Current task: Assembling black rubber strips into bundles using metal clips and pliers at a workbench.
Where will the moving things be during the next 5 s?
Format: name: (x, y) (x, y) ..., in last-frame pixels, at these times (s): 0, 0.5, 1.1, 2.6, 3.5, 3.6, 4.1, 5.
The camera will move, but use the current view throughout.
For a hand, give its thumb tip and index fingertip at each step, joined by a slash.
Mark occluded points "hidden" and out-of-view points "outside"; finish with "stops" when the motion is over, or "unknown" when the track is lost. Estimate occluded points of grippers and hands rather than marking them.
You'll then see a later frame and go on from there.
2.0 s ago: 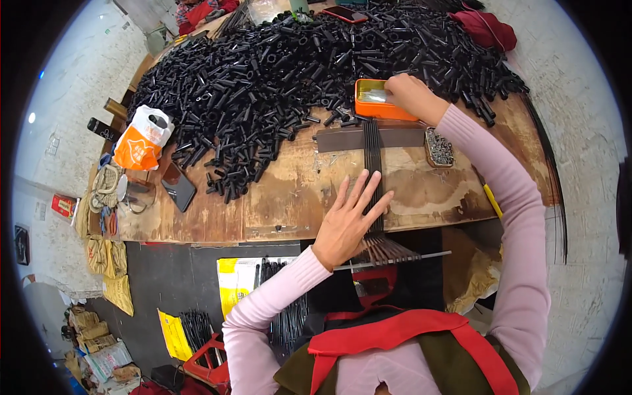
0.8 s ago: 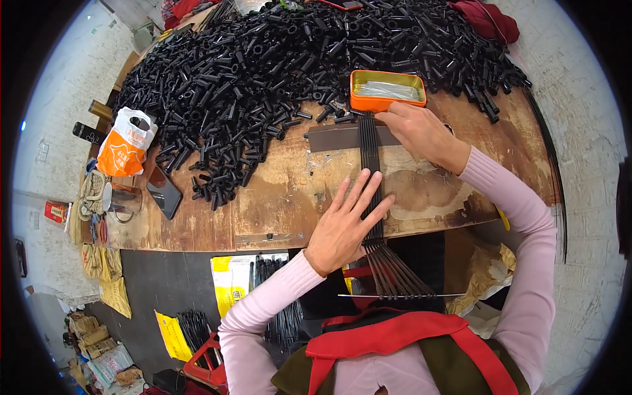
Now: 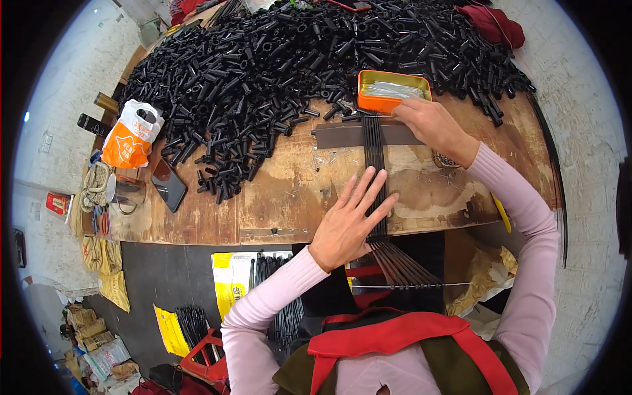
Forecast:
bundle of thin black strips: (377, 203) (377, 202) (375, 243) (375, 245) (376, 214) (376, 217) (450, 304) (398, 243)
right hand: (402, 118)/(400, 114) (392, 92)/(390, 84) (403, 121)/(394, 113) (406, 124)/(402, 118) (374, 281)/(356, 255) (377, 276)/(361, 256) (595, 180)/(533, 157) (406, 235)/(390, 238)

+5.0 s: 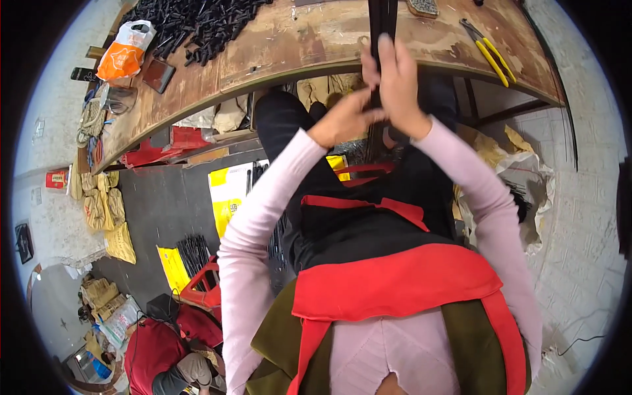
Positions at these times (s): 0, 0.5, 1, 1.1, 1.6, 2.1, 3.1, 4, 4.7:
bundle of thin black strips: (381, 69) (364, 81) (367, 75) (368, 78) (369, 75) (369, 75) (375, 212) (380, 218) (380, 220)
black plastic tube sleeve: hidden hidden hidden hidden (234, 40) (296, 7) (264, 114) (283, 126) (280, 126)
small black plastic plug: hidden hidden hidden hidden hidden hidden (267, 88) (304, 101) (307, 100)
left hand: (387, 115)/(390, 98) (341, 145)/(343, 128) outside outside (231, 43)/(228, 34) (315, 10)/(313, 9) (270, 85)/(287, 79) (299, 106)/(308, 101) (305, 108)/(309, 102)
right hand: (381, 40)/(369, 53) (364, 93)/(355, 91) (361, 94)/(356, 90) (362, 94)/(357, 90) (362, 91)/(356, 88) (367, 87)/(355, 88) (342, 154)/(338, 150) (346, 156)/(342, 154) (347, 154)/(344, 151)

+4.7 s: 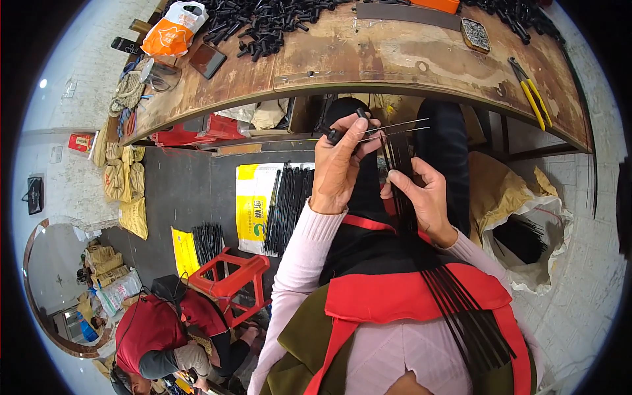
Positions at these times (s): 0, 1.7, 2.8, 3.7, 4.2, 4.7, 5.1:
black plastic tube sleeve: (333, 135) (336, 141) (335, 148) (347, 156) (348, 101) (359, 100) (361, 104)
small black plastic plug: (362, 116) (368, 119) (367, 124) (367, 128) hidden hidden hidden
thin metal wire: (397, 124) hidden (384, 126) (383, 130) stops
left hand: (360, 123)/(363, 117) (364, 127)/(371, 118) (367, 143)/(368, 123) (363, 146)/(379, 136) (372, 94)/(387, 90) (362, 112)/(361, 98) (359, 107)/(364, 97)

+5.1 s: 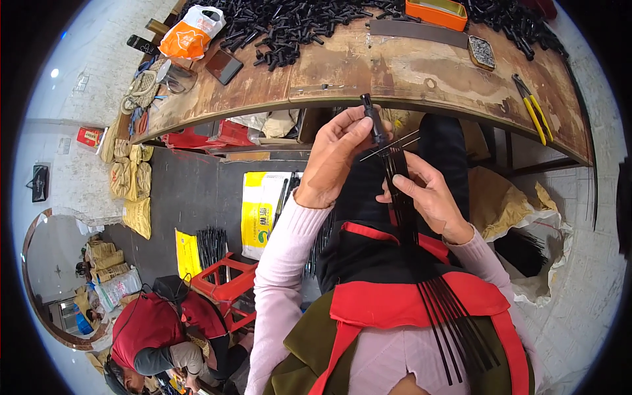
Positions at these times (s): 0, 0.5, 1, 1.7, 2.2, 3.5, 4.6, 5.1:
bundle of thin black strips: (411, 247) (411, 250) (412, 251) (411, 250) (412, 251) (368, 162) stops
black plastic tube sleeve: (372, 118) (369, 118) (375, 123) (370, 127) (370, 128) (342, 101) (344, 103) (345, 109)
thin metal wire: (389, 145) (388, 144) (391, 145) (393, 141) (396, 141) (378, 114) (374, 113) (378, 117)
left hand: (371, 121)/(375, 112) (369, 125)/(367, 114) (372, 130)/(378, 116) (373, 160)/(362, 155) (371, 155)/(358, 126) (350, 135)/(352, 110) (351, 131)/(357, 114) (357, 135)/(362, 115)
right hand: (395, 177)/(386, 153) (394, 177)/(383, 154) (398, 176)/(385, 154) (395, 175)/(381, 156) (395, 176)/(379, 157) (374, 152)/(366, 140) (376, 153)/(373, 144) (377, 157)/(373, 148)

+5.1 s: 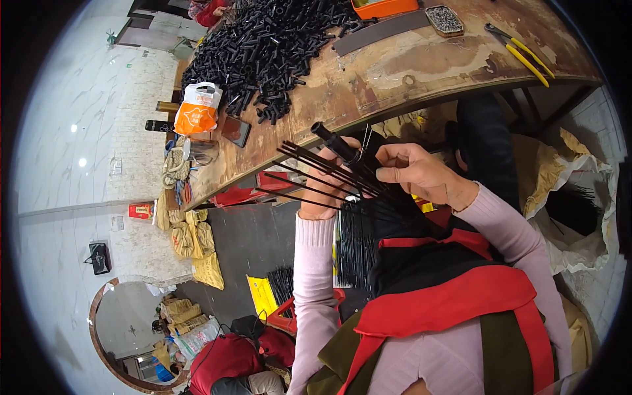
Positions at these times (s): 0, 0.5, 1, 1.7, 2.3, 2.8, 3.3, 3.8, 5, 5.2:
bundle of thin black strips: (371, 188) (375, 168) (361, 183) (363, 181) (361, 172) (362, 166) (365, 169) (371, 173) (366, 176) (363, 177)
black plastic tube sleeve: (336, 143) (349, 111) (338, 129) (353, 136) (351, 127) (352, 122) (349, 121) (354, 122) (346, 133) (345, 132)
thin metal wire: (366, 138) (375, 122) (366, 140) hidden hidden hidden hidden hidden hidden (373, 142)
left hand: (352, 164)/(355, 141) (340, 148)/(359, 134) (368, 162)/(358, 153) (386, 166)/(371, 147) (382, 160)/(373, 146) (378, 153)/(371, 147) (378, 154)/(372, 145) (382, 153)/(377, 144) stops
right hand: (377, 176)/(373, 168) (382, 162)/(383, 153) (379, 171)/(378, 162) (355, 141)/(320, 118) (382, 98)/(355, 73) (385, 165)/(389, 154) (387, 165)/(388, 153) (387, 162)/(388, 155) (384, 170)/(382, 164) (388, 168)/(388, 163)

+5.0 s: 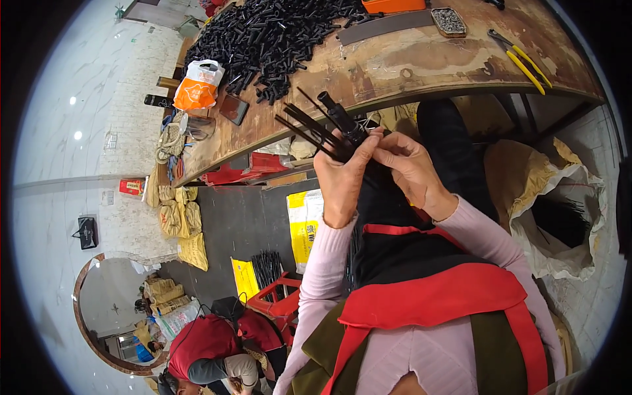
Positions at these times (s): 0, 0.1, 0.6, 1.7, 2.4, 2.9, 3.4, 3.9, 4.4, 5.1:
bundle of thin black strips: (355, 158) (352, 158) (353, 168) (389, 135) (386, 166) (391, 165) (393, 167) (383, 158) (382, 160) (378, 162)
yellow-handled pliers: (518, 57) (518, 57) (518, 57) (469, 133) (456, 157) (464, 173) (463, 182) (453, 166) (451, 168) (448, 171)
black plastic tube sleeve: (340, 116) (340, 114) (336, 124) (385, 107) (390, 137) (397, 136) (399, 138) (385, 126) stops
thin metal wire: hidden (366, 126) (362, 135) (410, 123) (409, 153) (416, 154) (418, 154) (407, 145) (407, 146) (403, 147)
left hand: (376, 139)/(372, 131) (374, 140)/(370, 129) (367, 147)/(371, 141) (418, 129)/(417, 122) (418, 169)/(424, 141) (421, 169)/(431, 144) (419, 168)/(432, 143) (414, 161)/(425, 140) (408, 160)/(412, 148) (405, 161)/(405, 156)
right hand: (374, 154)/(372, 149) (378, 152)/(379, 148) (376, 153)/(359, 150) (476, 151)/(460, 132) (463, 167)/(445, 144) (479, 201)/(472, 172) (474, 211)/(473, 190) (454, 170)/(461, 197) (451, 176)/(455, 189) (443, 175)/(462, 189)

